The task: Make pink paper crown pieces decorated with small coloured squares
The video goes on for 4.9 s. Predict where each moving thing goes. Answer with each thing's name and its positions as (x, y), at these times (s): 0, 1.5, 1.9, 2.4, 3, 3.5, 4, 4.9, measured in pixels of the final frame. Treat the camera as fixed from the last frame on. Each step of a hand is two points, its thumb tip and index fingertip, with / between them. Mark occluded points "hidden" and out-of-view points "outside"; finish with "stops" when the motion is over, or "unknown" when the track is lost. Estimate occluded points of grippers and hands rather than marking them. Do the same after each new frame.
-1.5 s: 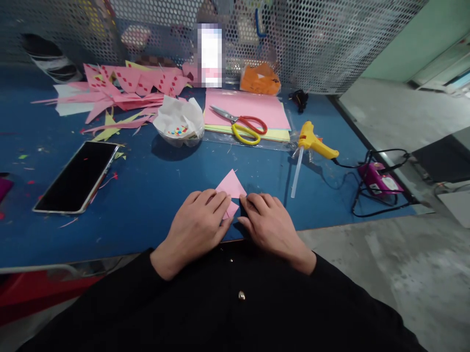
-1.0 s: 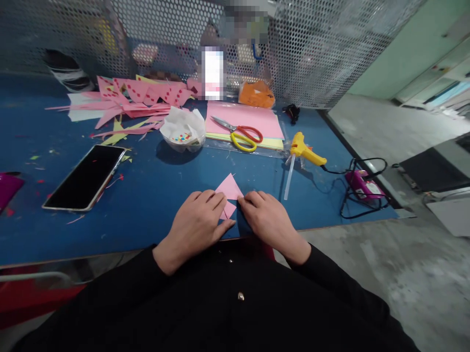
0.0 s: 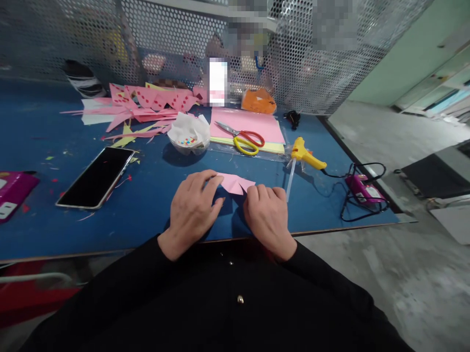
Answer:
folded pink paper piece: (234, 183) (229, 190) (224, 187) stops
left hand: (219, 193)/(222, 177) (221, 199)/(220, 203) (218, 198)/(221, 201) (216, 193)/(217, 198) (216, 194)/(216, 198) (215, 193)/(216, 198) (216, 198)/(213, 193) (213, 192)/(212, 197)
right hand: (251, 193)/(249, 199) (236, 198)/(235, 202) (228, 195)/(227, 199) stops

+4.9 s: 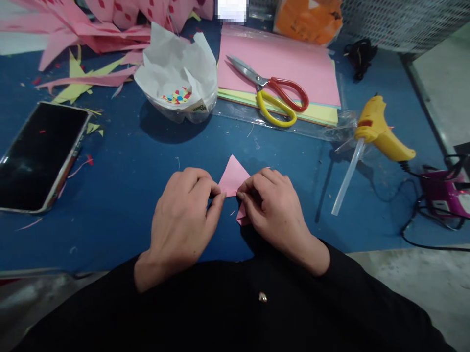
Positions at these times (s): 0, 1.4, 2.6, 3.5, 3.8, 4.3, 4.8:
folded pink paper piece: (235, 180) (243, 189) (239, 184) (243, 189) (245, 190) (250, 172) (326, 106)
left hand: (220, 191)/(217, 196) (237, 220)/(238, 200) (223, 222)/(230, 197) (219, 194)/(215, 178) (234, 189)/(224, 187) (243, 176)/(229, 179) (315, 166)/(286, 145)
right hand: (242, 191)/(242, 195) (266, 204)/(248, 176) (258, 214)/(241, 194) (263, 230)/(239, 212) (268, 225)/(251, 205) (261, 183)/(266, 157) (344, 128)/(338, 99)

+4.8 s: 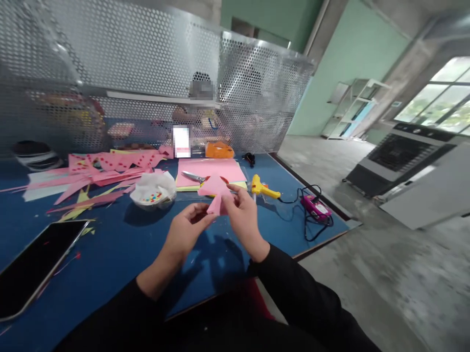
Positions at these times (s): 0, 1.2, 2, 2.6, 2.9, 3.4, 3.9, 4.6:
folded pink paper piece: (217, 192) (206, 208) (197, 208) stops
yellow hot glue gun: (261, 189) (259, 186) (216, 212) stops
left hand: (218, 212)/(211, 208) (195, 203)/(199, 201) (190, 198)/(194, 197) stops
right hand: (224, 197)/(224, 187) (265, 191)/(266, 186) (213, 217)/(211, 210) (209, 220)/(211, 215) (208, 218)/(213, 217) (208, 217)/(214, 217) stops

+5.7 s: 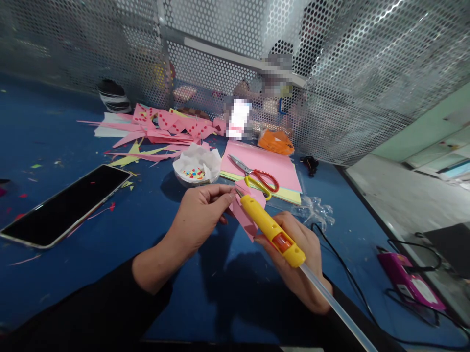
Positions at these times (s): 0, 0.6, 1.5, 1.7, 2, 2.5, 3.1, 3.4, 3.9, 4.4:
folded pink paper piece: (243, 214) (252, 215) (261, 223) (260, 225) (261, 227) (264, 214) (266, 217) (266, 219) (266, 218) (267, 214)
yellow hot glue gun: (272, 230) (315, 200) (296, 200) (295, 200) (294, 202) (298, 200) (292, 207) (292, 207) (293, 206) (301, 203)
left hand: (241, 194)/(244, 194) (244, 198)/(247, 198) (248, 210)/(249, 209) (252, 203)/(248, 223) (260, 224)/(247, 231) (255, 211)/(250, 222) (258, 217)/(253, 228) (262, 225)/(254, 232) (268, 235)/(255, 237) (266, 224)/(253, 230)
right hand: (257, 230)/(267, 236) (285, 203)/(288, 204) (271, 209)/(276, 203) (270, 212)/(275, 205) (268, 213)/(275, 208) (284, 200)/(279, 200) (267, 214)/(267, 201) (267, 216)/(269, 204) (265, 215)/(268, 206) (280, 204)/(284, 195)

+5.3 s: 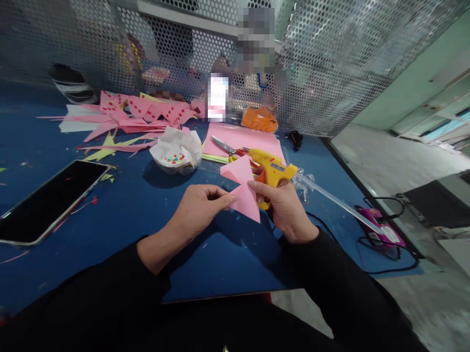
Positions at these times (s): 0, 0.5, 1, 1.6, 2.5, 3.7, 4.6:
right hand: (250, 180)/(255, 174) (253, 179)/(261, 179) (250, 181)/(258, 180) (243, 187)/(250, 184) (249, 181)/(257, 177) stops

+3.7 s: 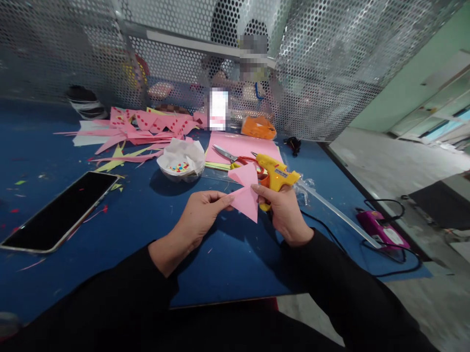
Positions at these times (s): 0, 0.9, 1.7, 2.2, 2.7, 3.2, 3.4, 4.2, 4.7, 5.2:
folded pink paper piece: (246, 191) (245, 192) (242, 193) (240, 202) (233, 223) (244, 202) (243, 201) (241, 202) (231, 197) (224, 194)
yellow hot glue gun: (275, 174) (274, 175) (271, 176) (283, 170) (265, 178) (267, 177) (268, 176) (269, 179) (274, 174) (258, 191)
left hand: (238, 197)/(237, 205) (240, 196)/(234, 208) (243, 199)/(239, 201) (237, 199)/(236, 204) (232, 219)/(231, 223) (242, 198)/(238, 194) (240, 197)/(235, 188) (233, 195)/(236, 193) (227, 190)/(234, 186) (222, 181)/(224, 176)
right hand: (253, 184)/(259, 181) (250, 185)/(257, 182) (248, 188)/(255, 185) (264, 173)/(267, 172) (247, 194)/(249, 186) (247, 192)/(251, 183) (246, 191)/(251, 183) (245, 192)/(251, 183) (257, 182)/(255, 179) (244, 201)/(246, 194)

